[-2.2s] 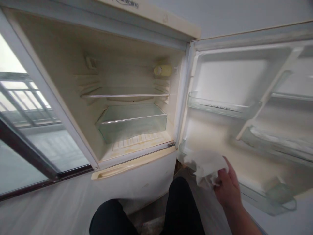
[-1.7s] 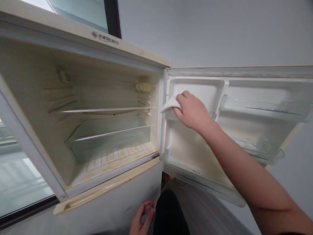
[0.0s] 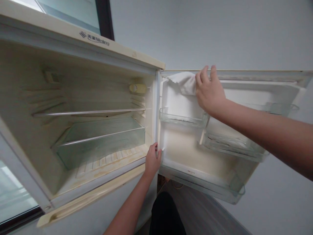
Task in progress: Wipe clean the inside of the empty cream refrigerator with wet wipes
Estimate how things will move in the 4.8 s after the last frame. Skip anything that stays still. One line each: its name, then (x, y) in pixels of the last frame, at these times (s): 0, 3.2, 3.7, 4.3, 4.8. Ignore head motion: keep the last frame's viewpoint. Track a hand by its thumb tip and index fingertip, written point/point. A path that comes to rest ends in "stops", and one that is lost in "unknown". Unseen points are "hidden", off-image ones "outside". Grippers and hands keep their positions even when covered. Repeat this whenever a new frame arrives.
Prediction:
white wet wipe: (186, 82) hidden (173, 88) (184, 113) (152, 113)

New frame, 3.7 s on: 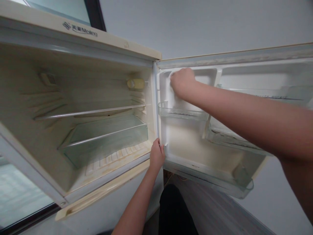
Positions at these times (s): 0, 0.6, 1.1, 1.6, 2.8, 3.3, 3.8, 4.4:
white wet wipe: (171, 78) (185, 106) (150, 107) (158, 123) (177, 121) (198, 115) (217, 92) (294, 93)
right hand: (169, 88)/(174, 85) (188, 108)/(191, 102) (159, 112)/(154, 107) (171, 123)/(164, 117) (187, 116)/(186, 112) (209, 111)/(199, 107) (217, 103)/(220, 81) (280, 110)/(305, 82)

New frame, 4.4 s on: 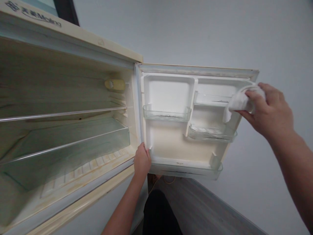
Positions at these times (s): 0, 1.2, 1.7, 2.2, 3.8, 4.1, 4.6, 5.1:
white wet wipe: (241, 100) (205, 93) (216, 96) (228, 97) (224, 96) (222, 96) (182, 82) (186, 99)
right hand: (235, 111)/(246, 93) (206, 95)/(206, 97) (219, 94)/(217, 95) (222, 84)/(223, 92) (228, 87)/(232, 89) (222, 97)/(221, 94) (192, 83)/(188, 80) (187, 114)/(186, 119)

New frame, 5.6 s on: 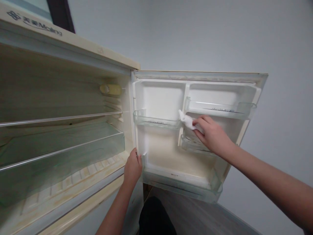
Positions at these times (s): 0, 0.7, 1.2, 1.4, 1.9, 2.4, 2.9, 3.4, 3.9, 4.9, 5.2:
white wet wipe: (188, 121) (204, 124) (236, 131) (239, 132) (252, 137) (187, 147) (182, 137) (186, 139) (189, 138) (181, 151) (188, 145)
right hand: (195, 131)/(192, 129) (207, 117)/(204, 117) (243, 127)/(240, 120) (248, 131)/(248, 122) (242, 152)/(259, 136) (197, 143)/(191, 144) (188, 130)/(187, 133) (189, 141)/(189, 140) (195, 139)/(191, 139) (196, 149)/(189, 149) (188, 156)/(184, 152)

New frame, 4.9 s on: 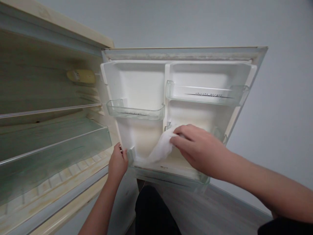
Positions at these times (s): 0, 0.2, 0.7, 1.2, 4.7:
white wet wipe: (163, 147) (173, 138) (210, 144) (235, 142) (188, 161)
right hand: (180, 143)/(173, 144) (173, 151)/(169, 147) (217, 152)/(211, 150) (223, 147)/(230, 138) (197, 157)/(200, 146)

